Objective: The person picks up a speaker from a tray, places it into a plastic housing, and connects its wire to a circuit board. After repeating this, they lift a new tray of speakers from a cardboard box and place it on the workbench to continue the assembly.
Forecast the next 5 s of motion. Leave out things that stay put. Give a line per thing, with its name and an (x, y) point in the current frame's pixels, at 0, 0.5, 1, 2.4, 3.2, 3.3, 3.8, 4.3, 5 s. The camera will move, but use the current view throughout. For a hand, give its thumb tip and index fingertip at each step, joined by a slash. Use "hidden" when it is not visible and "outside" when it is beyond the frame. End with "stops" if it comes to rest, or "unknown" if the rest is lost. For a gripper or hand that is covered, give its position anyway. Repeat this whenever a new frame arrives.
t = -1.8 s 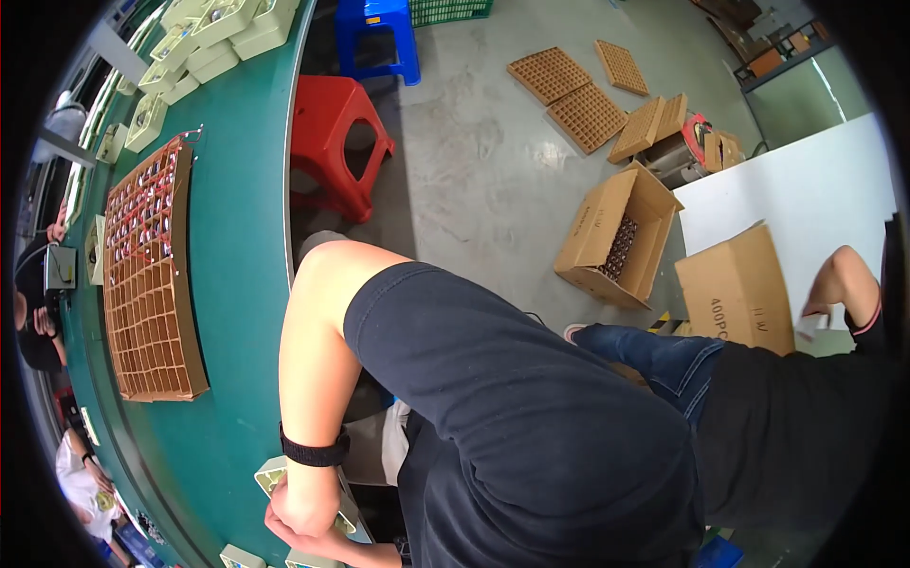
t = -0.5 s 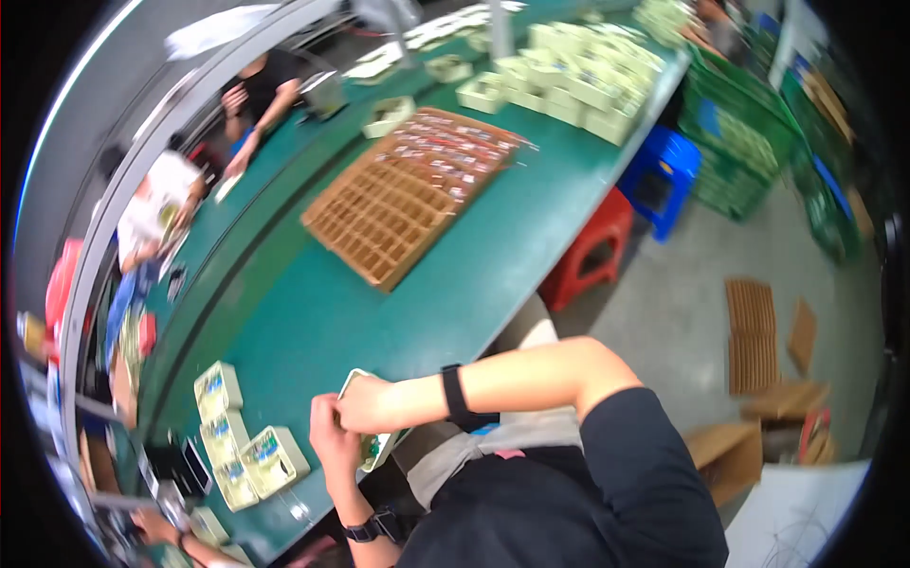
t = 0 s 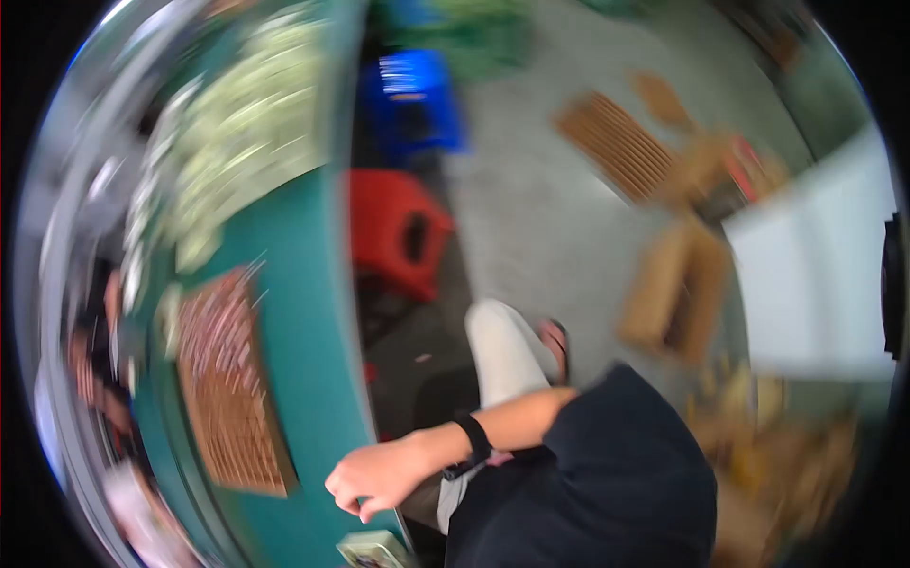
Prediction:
full cardboard tray of speakers: (677, 304) (677, 304) (677, 304) (642, 296) (639, 290) (643, 294) (659, 292) (676, 286) (747, 279)
left hand: (344, 562)/(338, 560) (558, 136)/(551, 135) (702, 277)/(695, 270) (650, 273)/(648, 271) (643, 245)/(639, 239) (645, 254)/(640, 246) (655, 254)/(643, 251) (663, 249)/(655, 245) (696, 235)/(682, 235)
right hand: (367, 515)/(362, 508) (703, 259)/(688, 256) (669, 349)/(655, 348) (609, 357)/(604, 364) (613, 344)/(609, 346) (612, 352)/(608, 354) (621, 347)/(620, 360) (642, 352)/(629, 350) (685, 349)/(672, 356)

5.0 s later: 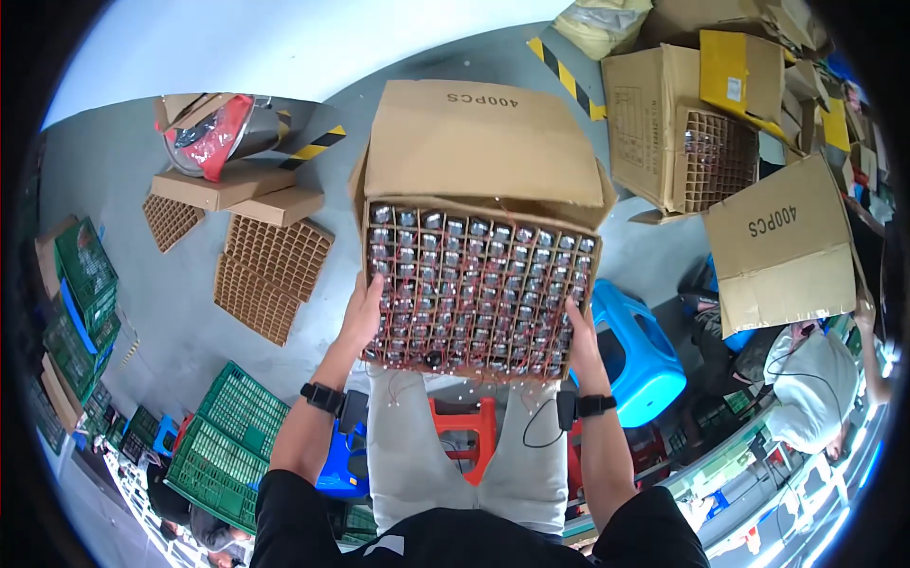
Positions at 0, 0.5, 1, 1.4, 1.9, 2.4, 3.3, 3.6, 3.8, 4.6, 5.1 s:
full cardboard tray of speakers: (476, 291) (550, 337) (690, 298) (691, 223) (714, 156) (781, 260) stops
open cardboard box marked 400PCS: (481, 170) (481, 170) (481, 170) (481, 170) (481, 170) (520, 108) (669, 427) (637, 433) outside hidden hidden
left hand: (376, 273)/(373, 263) (409, 293)/(406, 276) (552, 249)/(534, 242) (602, 190)/(573, 197) (635, 141)/(606, 116) (518, 180)/(508, 171) (822, 293)/(831, 267) (862, 333)/(874, 299) unknown
right hand: (567, 299)/(566, 283) (614, 346)/(611, 326) (699, 311)/(687, 302) (696, 248)/(680, 253) (726, 196)/(728, 197) (692, 283)/(696, 283) (596, 443)/(585, 443) (572, 479)/(563, 476) (567, 502)/(558, 500) (569, 534)/(564, 531) (552, 538)/(552, 536)

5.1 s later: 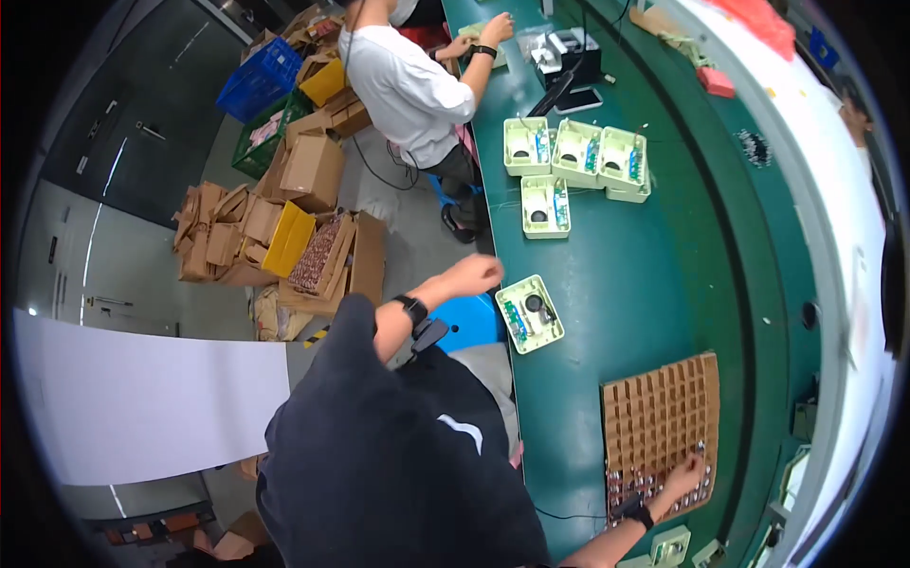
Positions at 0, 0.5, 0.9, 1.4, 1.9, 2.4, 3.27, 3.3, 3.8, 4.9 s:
pale green plastic housing: (529, 314) (529, 314) (529, 314) (529, 314) (529, 314) (529, 314) (521, 307) (520, 307) (518, 304) (534, 282)
small round speaker with wire: (698, 450) (598, 400) (472, 330) (444, 318) (533, 372) (643, 425) (626, 405) stops
left hand: (500, 277)/(496, 275) (549, 275)/(547, 268) (472, 346)/(488, 330) (445, 319)/(458, 316) (448, 270)/(463, 261) (422, 280)/(422, 272) (423, 305)/(424, 309) (424, 308)/(425, 311) (395, 326)/(400, 326) (407, 250)/(416, 244)
right hand: (692, 459)/(692, 457) (652, 479)/(665, 456) (497, 362)/(500, 348) (456, 333)/(481, 325) (532, 380)/(549, 382) (634, 437)/(640, 440) (527, 344)/(573, 315) (527, 344)/(573, 314) (530, 347)/(574, 316) (534, 333)/(580, 298)

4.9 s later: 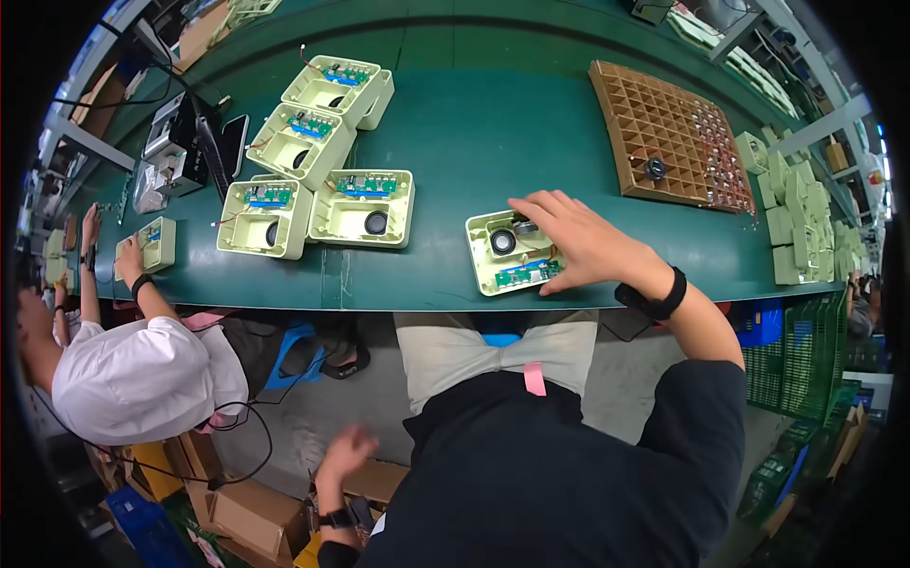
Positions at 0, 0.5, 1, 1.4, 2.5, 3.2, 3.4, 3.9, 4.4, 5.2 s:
pale green plastic housing: (515, 251) (567, 36) stops
pale green plastic housing: (361, 207) (361, 207) (483, 241) (523, 230) (520, 234) (510, 243) stops
small round speaker with wire: (655, 168) (655, 168) (665, 162) (569, 234) (531, 243) (516, 226) stops
left hand: (378, 447)/(369, 432) (400, 272)/(373, 245) (465, 288)/(456, 265) (504, 252)/(498, 213) (522, 269)/(514, 220) (513, 269)/(493, 209) (512, 269)/(494, 210) (503, 261)/(497, 211) stops
right hand: (548, 284)/(515, 203) (628, 127)/(637, 99) (652, 178)/(654, 152) (571, 240)/(555, 208) (539, 244)/(544, 229) (525, 230)/(523, 223) (526, 230)/(523, 222) (537, 253)/(526, 248) (534, 254)/(525, 250) (520, 272)/(508, 268)

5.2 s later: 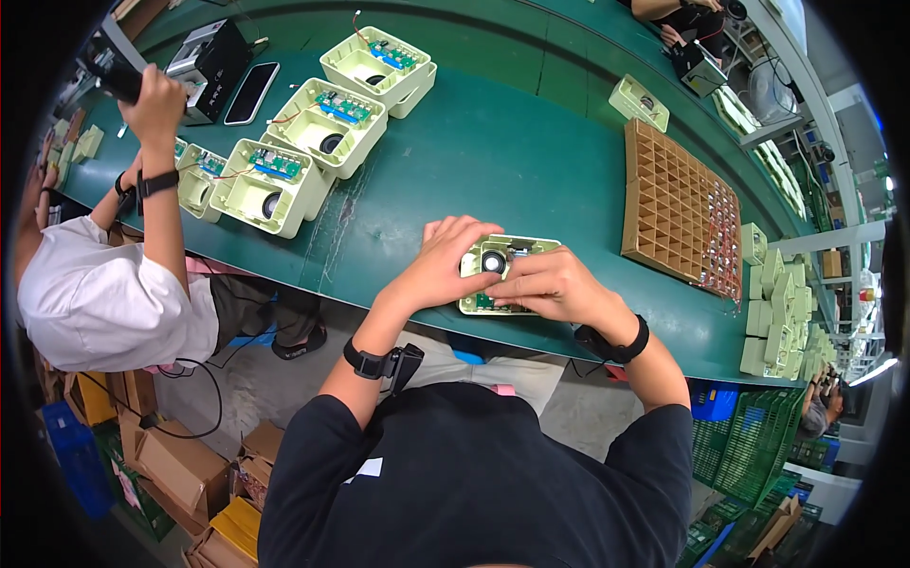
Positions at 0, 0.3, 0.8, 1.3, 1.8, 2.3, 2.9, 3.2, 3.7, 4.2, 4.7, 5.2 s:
pale green plastic housing: (509, 275) (506, 274) (501, 274) (507, 270) (531, 272) (539, 278) (512, 279) (494, 282) (492, 281) (525, 281) (515, 250) (540, 139)
small round speaker with wire: (520, 254) (517, 254) (512, 253) (516, 249) (537, 252) (546, 256) (522, 258) (511, 261) (503, 262) (514, 247) (524, 232) (532, 124)
left hand: (491, 280)/(500, 234) (492, 280)/(500, 234) (494, 279)/(500, 234) (487, 276)/(500, 234) (488, 273)/(495, 232) (487, 272)/(494, 234) (497, 270)/(501, 231) (500, 269)/(504, 231) (502, 272)/(507, 233) (490, 272)/(496, 237) (461, 217)/(454, 201) (510, 211)/(502, 187)
right hand: (506, 303)/(497, 296) (508, 301)/(504, 294) (517, 299)/(522, 296) (516, 300)/(510, 295) (577, 301)/(566, 287) (536, 316)/(533, 307) (539, 302)/(543, 299) (540, 299)/(540, 296) (550, 307)/(544, 301) (523, 290)/(523, 285) (737, 4)/(749, 5) outside

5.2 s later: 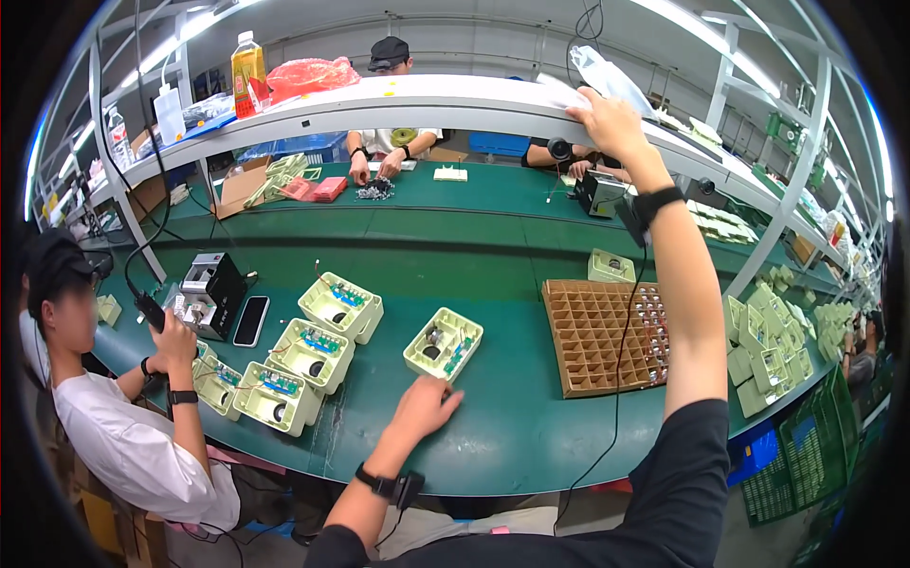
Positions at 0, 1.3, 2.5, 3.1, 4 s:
pale green plastic housing: (442, 345) (484, 251) stops
pale green plastic housing: (274, 398) (264, 403) (440, 422) (458, 426) (457, 421)
small round speaker with wire: (435, 335) (489, 248) stops
smartphone in a light case: (564, 94) (573, 398) (606, 436) stops
small round speaker with wire: hidden hidden hidden (676, 362) (638, 359)
left hand: (460, 398)/(449, 381) (281, 427)/(263, 415) (414, 448)/(412, 425) (423, 435)/(427, 413) (460, 458)/(463, 447)
right hand: (567, 112)/(583, 96) (566, 442)/(570, 381) (635, 401)/(639, 416) (673, 364)/(676, 360) (666, 329)/(672, 320)

